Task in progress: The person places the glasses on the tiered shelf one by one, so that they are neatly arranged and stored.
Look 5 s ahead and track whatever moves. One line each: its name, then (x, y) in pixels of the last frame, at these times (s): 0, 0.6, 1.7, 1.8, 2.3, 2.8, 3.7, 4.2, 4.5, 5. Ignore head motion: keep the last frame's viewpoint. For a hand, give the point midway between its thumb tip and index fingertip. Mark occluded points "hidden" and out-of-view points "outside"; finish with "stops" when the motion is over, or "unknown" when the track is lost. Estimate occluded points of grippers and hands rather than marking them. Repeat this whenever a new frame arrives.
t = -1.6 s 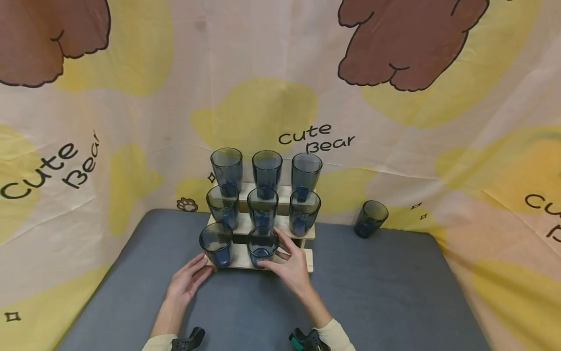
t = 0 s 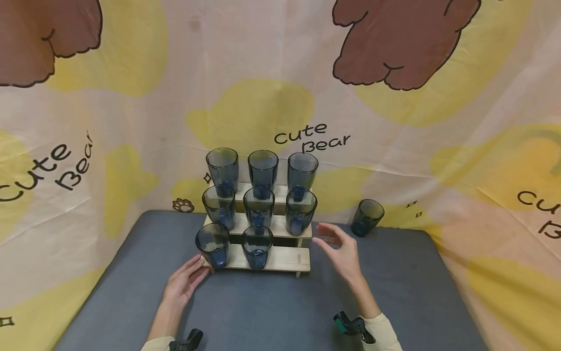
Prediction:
dark blue translucent glass: (367, 217) (368, 216) (367, 219) (365, 222) (357, 234) (349, 236) (321, 244) (303, 250) stops
right hand: (313, 233) (355, 216) (370, 215) (370, 218) (360, 231) (353, 231) (324, 243) (303, 247) stops

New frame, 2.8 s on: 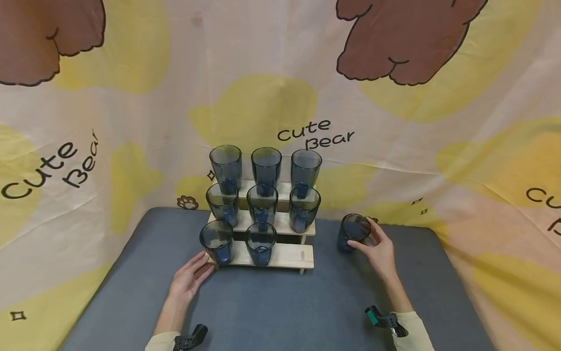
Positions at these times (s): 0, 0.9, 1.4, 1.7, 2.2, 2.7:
dark blue translucent glass: (352, 233) (324, 242) (306, 247) stops
right hand: (356, 229) (327, 240) (307, 245) stops

